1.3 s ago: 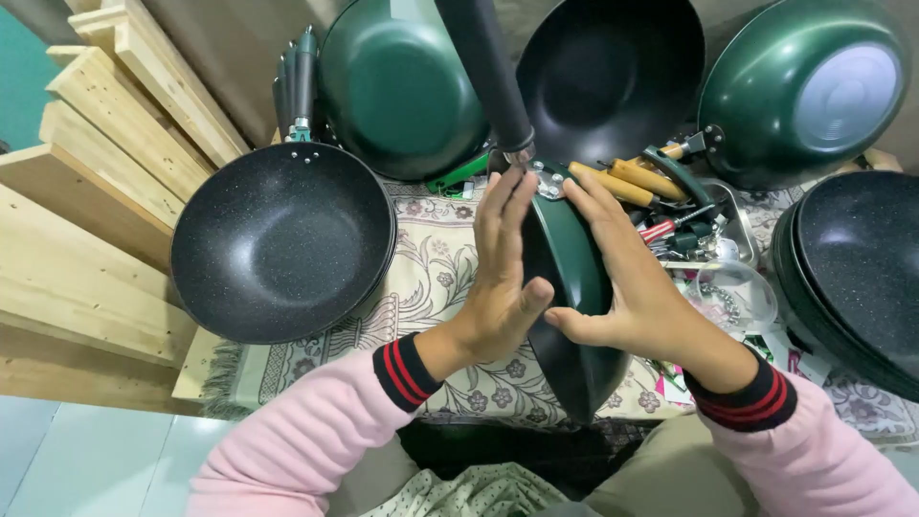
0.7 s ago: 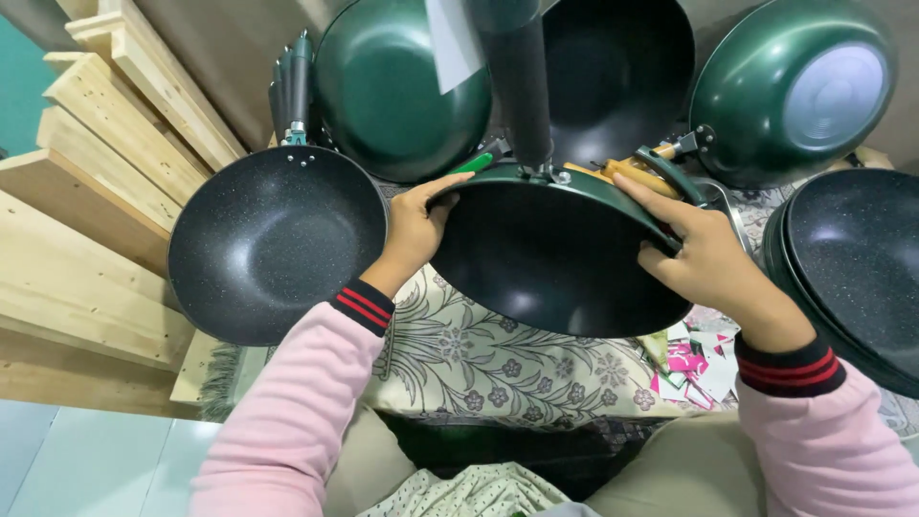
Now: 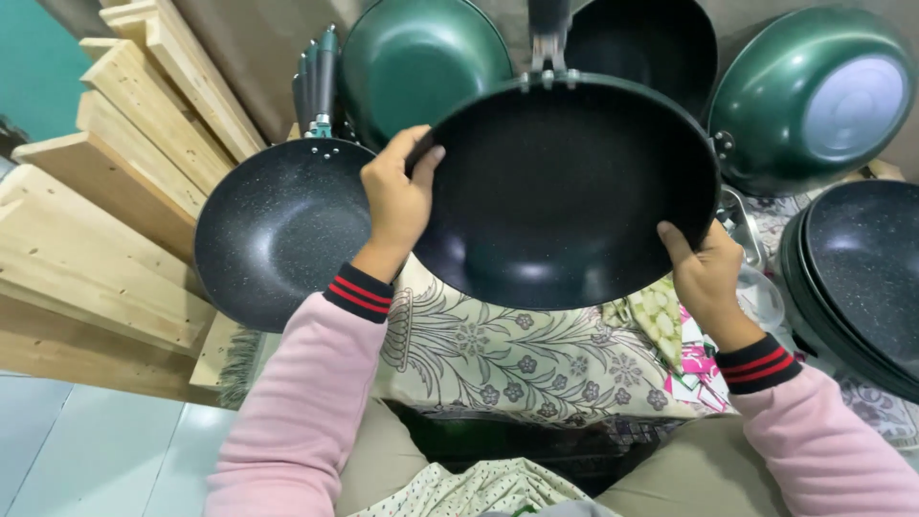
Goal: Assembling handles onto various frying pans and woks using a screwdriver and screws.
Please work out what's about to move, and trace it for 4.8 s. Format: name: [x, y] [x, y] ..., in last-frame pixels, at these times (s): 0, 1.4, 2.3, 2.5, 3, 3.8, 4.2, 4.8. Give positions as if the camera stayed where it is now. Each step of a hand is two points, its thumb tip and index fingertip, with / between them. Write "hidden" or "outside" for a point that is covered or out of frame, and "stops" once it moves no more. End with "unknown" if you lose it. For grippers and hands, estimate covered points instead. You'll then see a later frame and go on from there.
green wok with black handle: [560, 194] [301, 229] [309, 235] stops
green speckled wok without handle: [879, 276] [879, 276] [879, 276] [879, 276] outside outside outside [604, 282]
left hand: [440, 144]/[436, 133] [206, 222]/[190, 208] [543, 221]/[552, 205] [668, 245]/[668, 238] [881, 282]/[849, 300] [834, 287]/[818, 296] [832, 234]/[806, 242] [488, 205]/[474, 212]
right hand: [671, 225]/[674, 230] [400, 240]/[411, 210] [669, 227]/[674, 202] [881, 224]/[881, 214] outside outside outside [706, 267]/[710, 240]

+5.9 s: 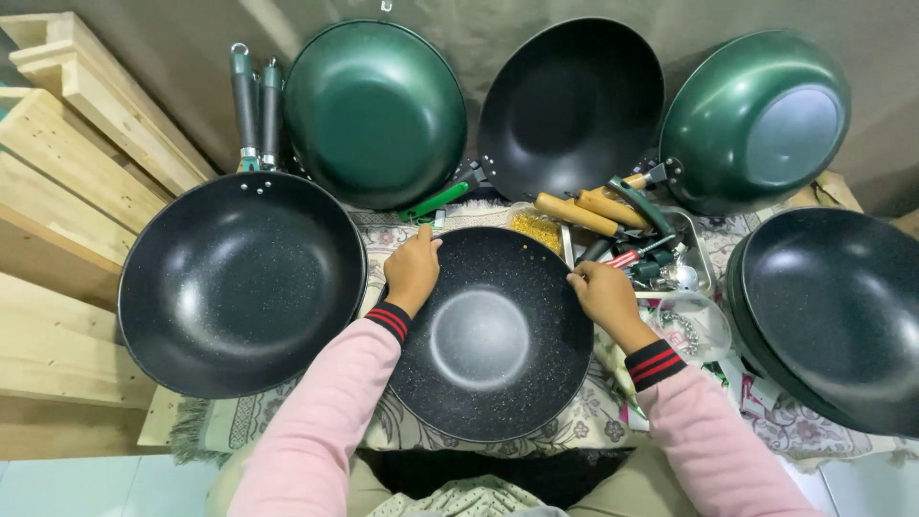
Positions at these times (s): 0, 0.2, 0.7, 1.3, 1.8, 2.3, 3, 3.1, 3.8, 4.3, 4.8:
green speckled wok without handle: [485, 333] [478, 320] [478, 319] [478, 318] [479, 316] [479, 316] [479, 316] [479, 316] [479, 316] [478, 325] [509, 302]
metal handle bracket: hidden hidden hidden hidden hidden hidden [555, 268] [550, 265] [563, 265] [583, 253] [599, 223]
left hand: [440, 240]/[428, 242] [452, 227]/[439, 227] [478, 229]/[468, 222] [558, 247]/[547, 244] [624, 286]/[620, 282] [618, 285]/[620, 275] [558, 285]/[556, 283] [545, 284]/[547, 287] [564, 291]/[550, 296] [582, 360]/[568, 313] [580, 358]/[571, 354]
right hand: [573, 276]/[574, 274] [573, 287]/[579, 293] [570, 317]/[584, 332] [601, 285]/[604, 289] [640, 278]/[638, 275] [634, 276]/[638, 277] [558, 262]/[556, 256] [551, 267]/[551, 262] [557, 270]/[559, 261] [577, 255]/[580, 252] [598, 224]/[593, 225]

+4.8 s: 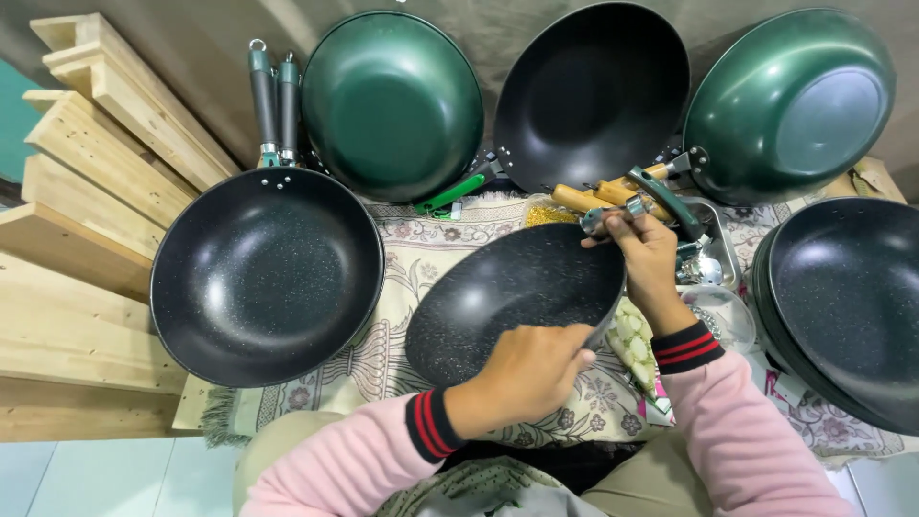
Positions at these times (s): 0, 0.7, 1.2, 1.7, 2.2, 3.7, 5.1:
green speckled wok without handle: [514, 299] [522, 284] [520, 280] [511, 285] [508, 286] stops
metal handle bracket: [610, 217] [614, 178] [599, 219] [566, 249] [550, 249] [536, 260] [534, 261]
left hand: [587, 354]/[578, 350] [526, 250]/[508, 270] [517, 238]/[502, 263] [519, 238]/[504, 264] [519, 238]/[503, 263] [522, 285]/[508, 264] [513, 270]/[510, 263]
right hand: [609, 218]/[604, 219] [612, 176]/[606, 178] [581, 211]/[583, 206] [561, 230]/[555, 228] [545, 243]/[550, 246] [528, 250]/[537, 257] [525, 255]/[535, 259]

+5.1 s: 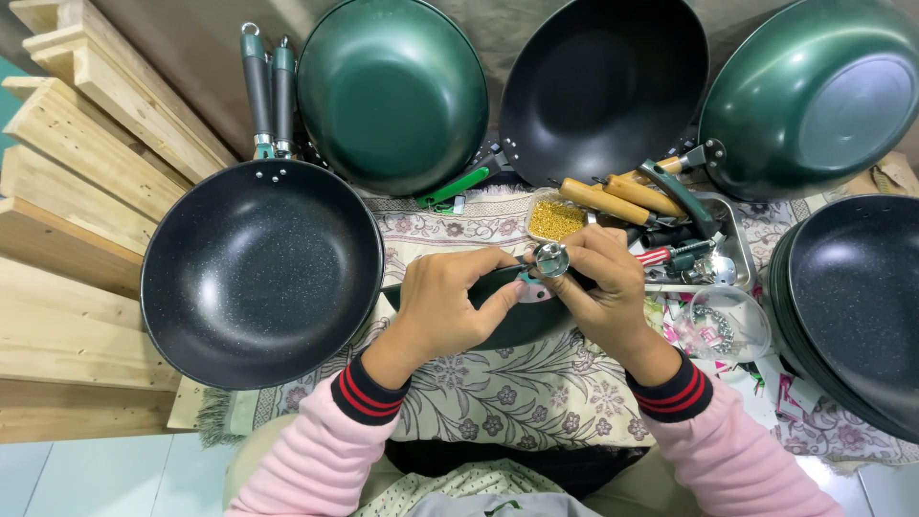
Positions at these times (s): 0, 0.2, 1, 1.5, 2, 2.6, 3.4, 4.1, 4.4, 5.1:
green speckled wok without handle: [505, 306] [506, 306] [504, 296] [505, 298] [508, 300] [509, 301] [510, 302] [506, 303] [505, 301] [519, 285]
metal handle bracket: [540, 273] [539, 273] [527, 260] [533, 262] [539, 264] [544, 266] [542, 268] [541, 272] [535, 279] [528, 258]
left hand: [518, 283]/[514, 275] [517, 278]/[511, 277] [509, 265]/[498, 262] [512, 268]/[502, 267] [517, 271]/[504, 270] [522, 277]/[507, 276] [516, 266]/[505, 280] [529, 287]/[514, 281] [529, 294]/[517, 285] [522, 279]/[506, 274]
right hand: [531, 266]/[541, 270] [531, 266]/[539, 269] [540, 275]/[541, 238] [544, 283]/[543, 240] [538, 291]/[540, 254] [543, 290]/[543, 256] [541, 290]/[539, 256] [542, 292]/[540, 257] [533, 297]/[529, 253] [643, 228]/[660, 185]

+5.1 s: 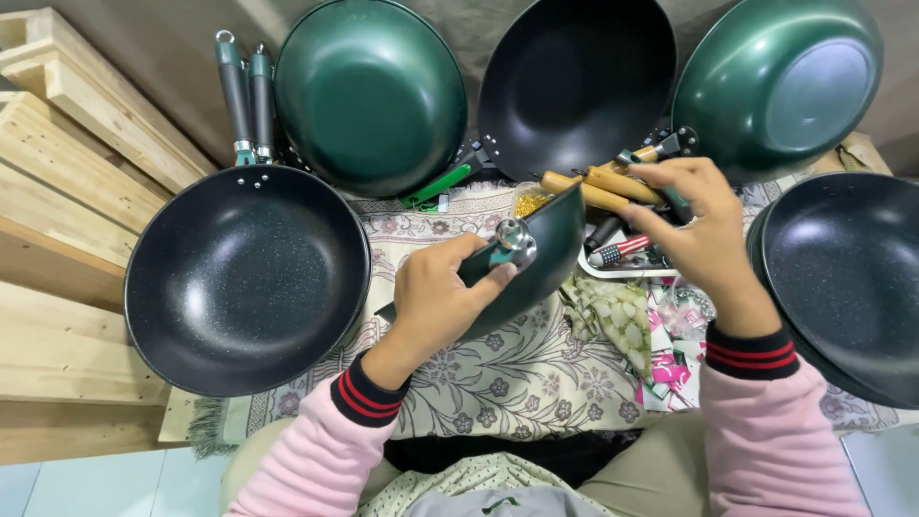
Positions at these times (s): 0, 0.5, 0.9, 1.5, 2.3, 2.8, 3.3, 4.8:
metal handle bracket: [513, 246] [495, 228] [496, 233] [498, 235] [499, 235] [505, 236] [522, 247] [531, 258]
left hand: [508, 267]/[492, 263] [494, 250]/[475, 258] [494, 252]/[478, 256] [496, 253]/[478, 255] [495, 252]/[477, 254] [500, 259]/[479, 266] [516, 264]/[498, 268] [519, 277]/[501, 285]
right hand: [622, 212]/[635, 169] [691, 292]/[684, 290] [691, 292]/[691, 288] [680, 295]/[694, 293] [690, 299]/[692, 303] [679, 259]/[672, 245] [576, 169]/[577, 146] [524, 272]/[517, 274]

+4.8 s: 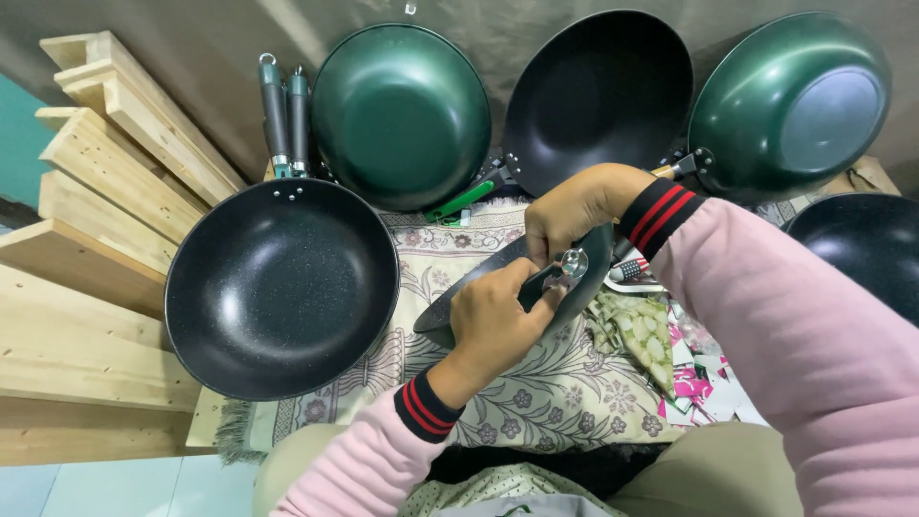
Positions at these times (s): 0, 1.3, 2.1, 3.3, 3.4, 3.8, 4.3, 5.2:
green speckled wok without handle: [524, 284] [521, 286] [530, 289] [502, 274] [501, 274] [500, 271] [511, 259] [511, 252]
metal handle bracket: [567, 270] [568, 269] [554, 278] [480, 280] [478, 280] [480, 282] [496, 280] [503, 281]
left hand: [555, 288]/[538, 295] [555, 287]/[537, 294] [556, 279]/[539, 305] [499, 288]/[487, 324] [494, 290]/[483, 325] [495, 291]/[480, 325] [506, 288]/[497, 322] [511, 292]/[505, 319]
right hand: [554, 284]/[546, 286] [570, 276]/[557, 273] [573, 254]/[564, 224] [712, 310]/[711, 315] [715, 305]/[714, 311] [716, 305]/[718, 306] [564, 279]/[560, 272] [529, 286]/[526, 298]

